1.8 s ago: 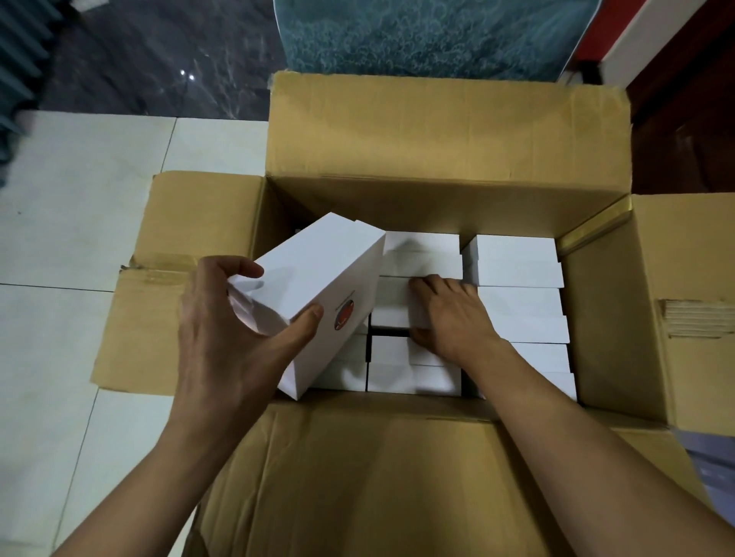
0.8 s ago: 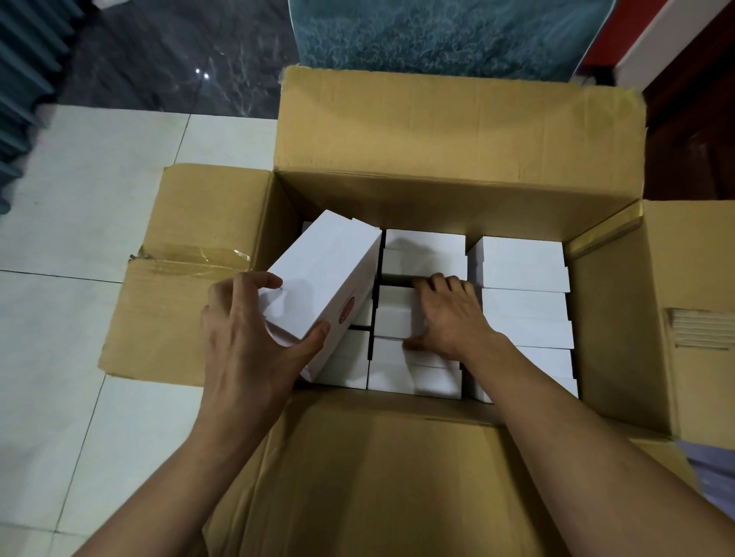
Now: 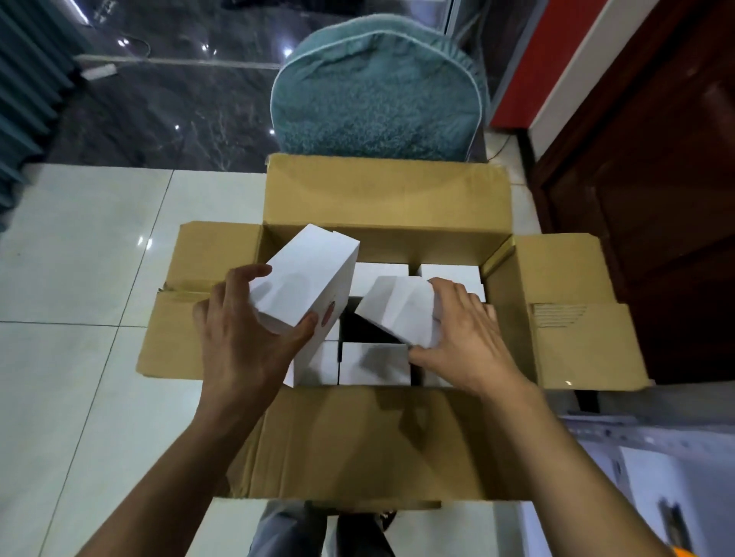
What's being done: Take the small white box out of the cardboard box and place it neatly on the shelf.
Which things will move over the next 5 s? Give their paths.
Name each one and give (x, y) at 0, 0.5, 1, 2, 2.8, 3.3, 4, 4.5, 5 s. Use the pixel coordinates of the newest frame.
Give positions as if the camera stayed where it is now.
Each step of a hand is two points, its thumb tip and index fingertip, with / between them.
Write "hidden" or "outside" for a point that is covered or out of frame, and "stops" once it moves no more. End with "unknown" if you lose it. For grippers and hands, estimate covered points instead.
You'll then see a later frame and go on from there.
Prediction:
small white box with red logo: (308, 289) (343, 252) (501, 187) hidden hidden hidden hidden hidden hidden
small white box with red logo: (404, 310) (525, 322) outside hidden hidden hidden hidden hidden hidden
left hand: (320, 317)/(264, 266) (358, 284)/(293, 194) (506, 253)/(458, 37) unknown
right hand: (409, 350)/(427, 282) (508, 363)/(656, 249) unknown

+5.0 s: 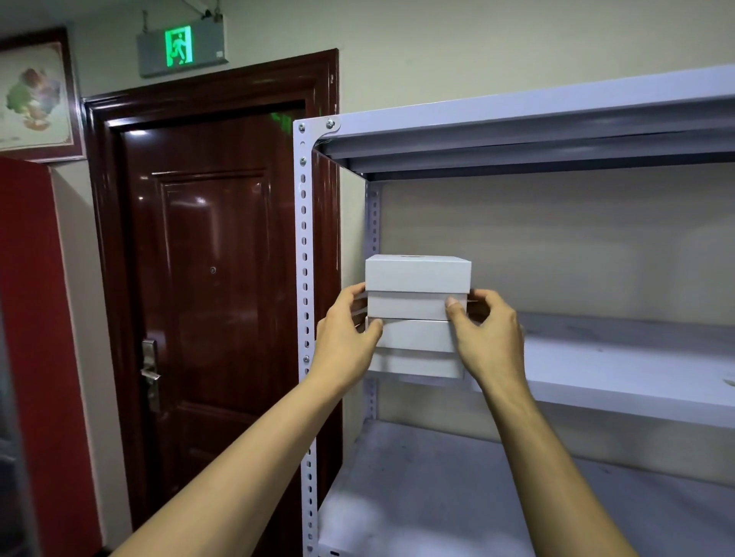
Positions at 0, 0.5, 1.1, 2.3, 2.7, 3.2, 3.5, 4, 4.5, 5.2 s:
small white box with red logo: (416, 348) (415, 344) (406, 332) (398, 308) (398, 306) (399, 305) (398, 305) (392, 304) stops
small white box with red logo: (418, 287) (415, 286) (406, 282) (391, 271) stops
left hand: (379, 318)/(372, 286) (371, 309)/(368, 305) (364, 302)/(362, 299) (370, 289)/(357, 281) (380, 292)/(367, 283) (390, 301)/(378, 290) (396, 307)/(390, 293) (394, 324)/(399, 311) (377, 353)/(386, 334) (298, 430)/(309, 402)
right hand: (452, 298)/(461, 294) (451, 310)/(461, 308) (443, 308)/(447, 305) (421, 289)/(424, 282) (422, 288)/(424, 286) (421, 287)/(424, 290) (424, 294)/(425, 291) (426, 305)/(420, 298) (410, 336)/(402, 324) (340, 401)/(331, 388)

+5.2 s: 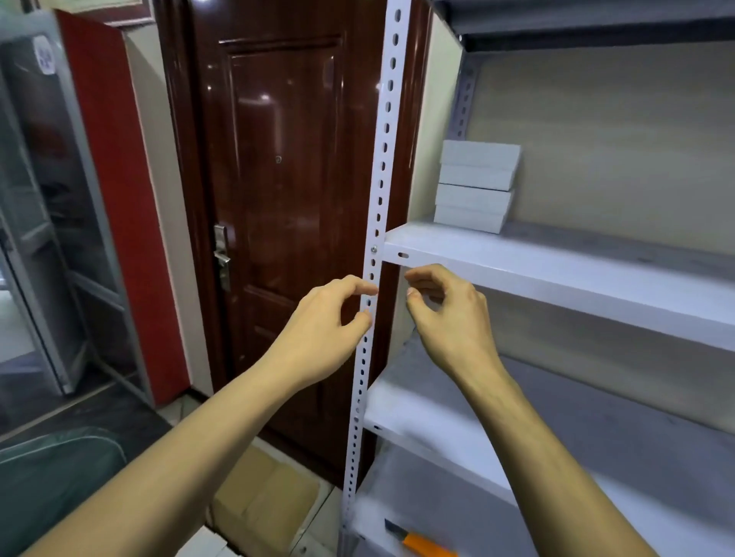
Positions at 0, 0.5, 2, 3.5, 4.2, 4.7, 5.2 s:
left hand: (368, 307)/(381, 283) (278, 388)/(289, 365) outside outside outside outside outside
right hand: (414, 289)/(405, 274) (329, 360)/(320, 349) outside outside outside outside outside

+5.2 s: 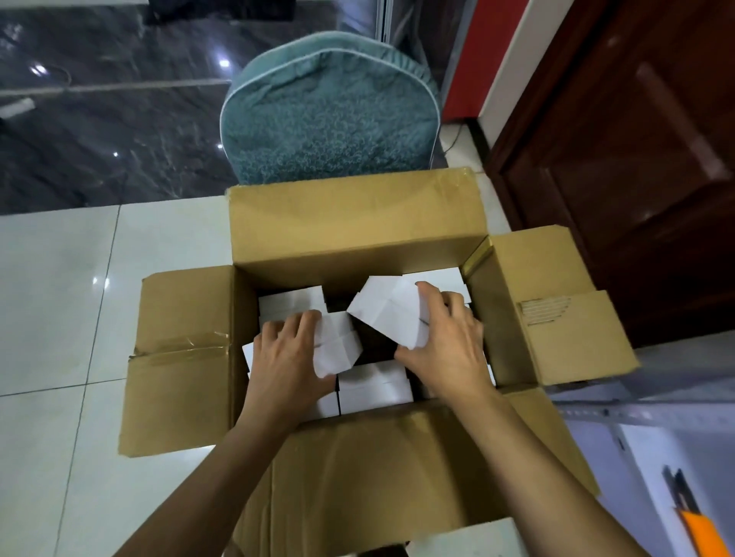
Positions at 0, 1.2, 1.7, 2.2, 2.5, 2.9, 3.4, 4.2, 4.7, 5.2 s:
small white box with red logo: (316, 347) (474, 389) hidden hidden hidden hidden hidden hidden hidden hidden
small white box with red logo: (396, 310) outside hidden hidden hidden hidden hidden hidden hidden hidden
left hand: (338, 380)/(317, 321) (500, 442)/(435, 302) unknown
right hand: (397, 347)/(420, 286) (626, 489)/outside unknown

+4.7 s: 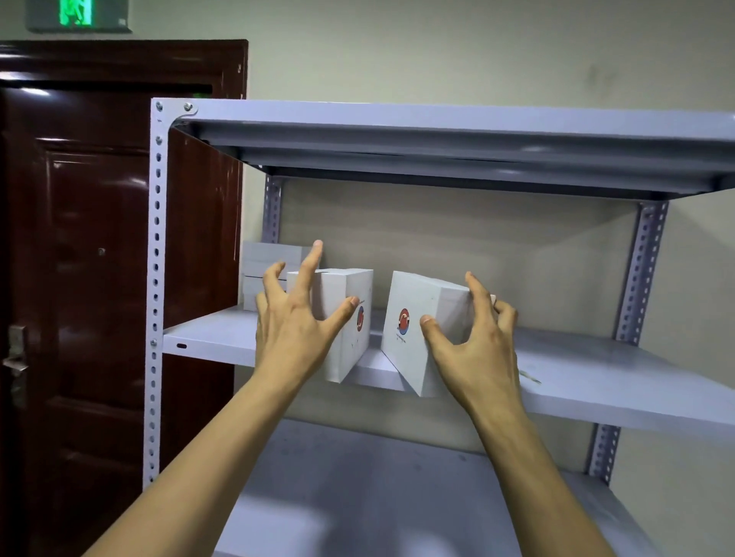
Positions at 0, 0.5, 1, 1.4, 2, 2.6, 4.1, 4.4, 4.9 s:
small white box with red logo: (336, 319) (337, 317) (323, 313) (321, 328) (322, 338) (320, 336) (335, 309) stops
small white box with red logo: (430, 327) (416, 297) (384, 262) (355, 264) (332, 280) (324, 279) (337, 269) stops
left hand: (356, 297)/(321, 243) (341, 281)/(335, 264) (290, 267)/(287, 269) (278, 297)/(274, 299) (271, 291)/(274, 294) (265, 296)/(268, 296) (296, 282)/(295, 277) (300, 295)/(309, 286) (306, 307)/(316, 298)
right hand: (426, 317)/(472, 272) (413, 278)/(451, 257) (381, 231)/(422, 228) (352, 225)/(384, 233) (338, 288)/(360, 276) (343, 308)/(343, 314) (362, 292)/(364, 301) stops

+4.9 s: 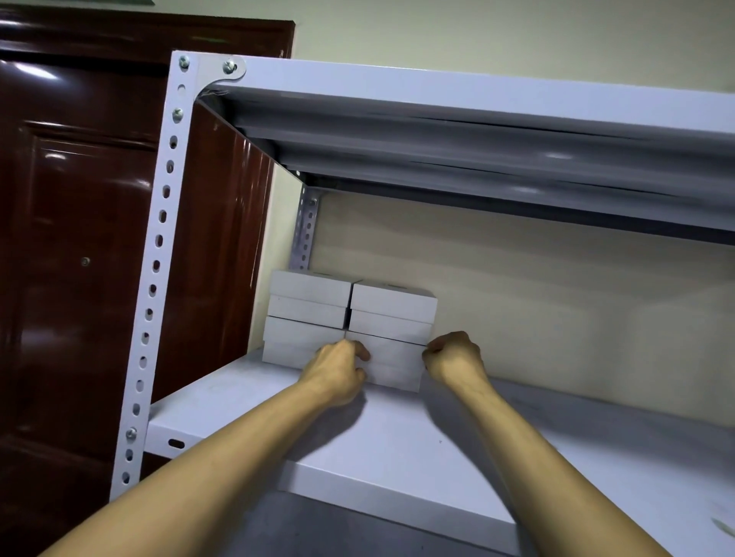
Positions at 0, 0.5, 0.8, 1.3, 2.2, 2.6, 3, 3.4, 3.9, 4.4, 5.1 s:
left hand: (354, 369)/(366, 355) (354, 380)/(358, 356) (338, 389)/(342, 366) (327, 397)/(337, 369) (341, 477)/(355, 445) outside/(356, 535) outside outside unknown
right hand: (438, 359)/(431, 366) (417, 368)/(427, 347) (399, 379)/(411, 365) (397, 386)/(414, 356) (393, 467)/(397, 422) outside/(401, 498) outside outside unknown

